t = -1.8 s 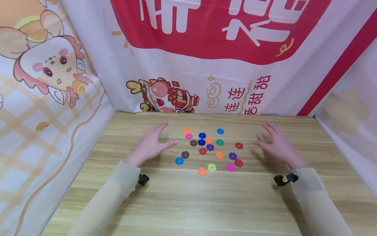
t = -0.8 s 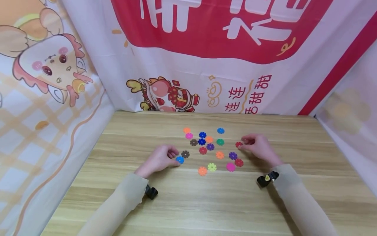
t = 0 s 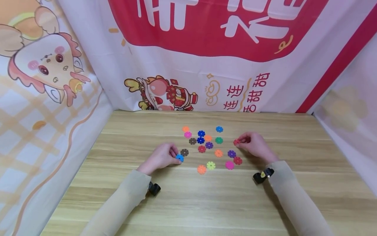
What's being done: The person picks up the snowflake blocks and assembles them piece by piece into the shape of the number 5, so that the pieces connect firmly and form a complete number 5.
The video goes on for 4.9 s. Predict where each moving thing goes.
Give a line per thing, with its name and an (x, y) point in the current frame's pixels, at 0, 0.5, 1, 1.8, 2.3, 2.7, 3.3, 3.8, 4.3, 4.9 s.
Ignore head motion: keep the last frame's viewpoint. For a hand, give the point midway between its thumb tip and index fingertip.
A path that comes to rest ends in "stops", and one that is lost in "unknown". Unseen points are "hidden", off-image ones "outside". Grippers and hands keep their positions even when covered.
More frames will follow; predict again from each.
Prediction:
light blue snowflake block: (180, 158) (181, 156) (188, 151) (199, 143) (205, 144) (206, 145) (207, 147) (208, 148) (208, 148) (215, 146)
red snowflake block: (237, 142) (235, 141) (234, 141) (223, 142) (217, 143) (216, 144) (215, 146) (214, 147) (215, 149) (223, 146)
left hand: (177, 158) (180, 157) (185, 152) (197, 144) (202, 145) (203, 146) (204, 147) (205, 149) (205, 149) (189, 146)
right hand: (234, 142) (233, 141) (232, 140) (222, 140) (217, 142) (216, 142) (213, 145) (211, 145) (209, 150) (216, 148)

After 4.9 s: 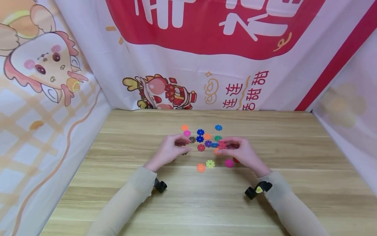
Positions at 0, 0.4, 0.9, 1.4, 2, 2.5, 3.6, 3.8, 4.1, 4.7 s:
brown snowflake block: (185, 153) (185, 153) (184, 151) (184, 151) (188, 148) (195, 148) (204, 146) (204, 146) (205, 146) (207, 148)
left hand: (188, 145) (182, 148) (183, 150) (182, 151) (185, 148) (192, 145) (200, 144) stops

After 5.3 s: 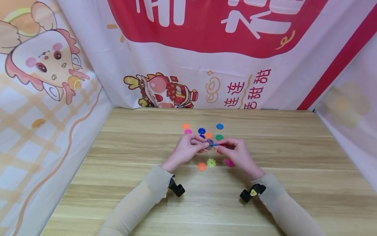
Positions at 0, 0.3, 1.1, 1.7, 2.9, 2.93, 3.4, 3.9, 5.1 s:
orange snowflake block: (203, 167) (203, 167) (203, 167) (202, 167) (201, 157) (201, 156) (202, 148) (202, 147) (204, 151)
left hand: (204, 143) (206, 142) (200, 164) (200, 167) (199, 157) (199, 157) (199, 151) (200, 149) (201, 153)

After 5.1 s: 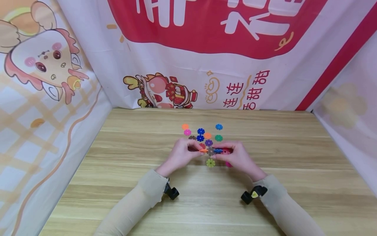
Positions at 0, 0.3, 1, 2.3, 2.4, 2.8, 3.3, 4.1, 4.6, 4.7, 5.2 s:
orange snowflake block: (186, 127) (186, 127) (186, 127) (186, 127) (186, 126) (186, 127) (186, 126) (193, 141) (200, 147) stops
left hand: (201, 153) (201, 154) (201, 153) (182, 125) (182, 125) (182, 127) (183, 126) (190, 139) (195, 144) stops

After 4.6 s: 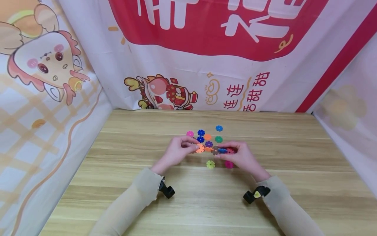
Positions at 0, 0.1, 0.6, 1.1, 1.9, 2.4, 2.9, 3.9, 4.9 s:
orange snowflake block: (209, 149) (208, 149) (208, 149) (210, 150) (210, 149) (212, 148) (213, 148) (216, 146) (216, 146)
orange snowflake block: (200, 148) (200, 148) (201, 149) (203, 150) (204, 150) (206, 148) (207, 148) (209, 145) (210, 145)
left hand: (196, 145) (196, 145) (197, 146) (198, 147) (200, 147) (200, 145) (202, 144) (187, 130) (188, 133)

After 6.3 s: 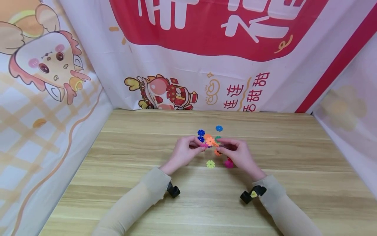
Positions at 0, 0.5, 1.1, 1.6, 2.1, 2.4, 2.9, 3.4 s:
light blue snowflake block: hidden (221, 162) (219, 166) (218, 170) (215, 169) (213, 169) (219, 167) (219, 167)
red snowflake block: (228, 157) (224, 168) (221, 173) (219, 177) (216, 177) (213, 176) (218, 174) (218, 174)
orange snowflake block: (216, 145) (215, 149) (215, 153) (215, 155) (214, 156) (213, 156) (219, 154) (219, 154)
orange snowflake block: (210, 142) (211, 143) (213, 146) (213, 148) (212, 148) (212, 148) (219, 146) (219, 146)
pink snowflake block: (204, 146) (204, 145) (206, 147) (206, 147) (206, 148) (206, 148) (212, 145) (212, 145)
left hand: (202, 147) (203, 146) (203, 148) (204, 150) (205, 150) (204, 148) (193, 137) (191, 140)

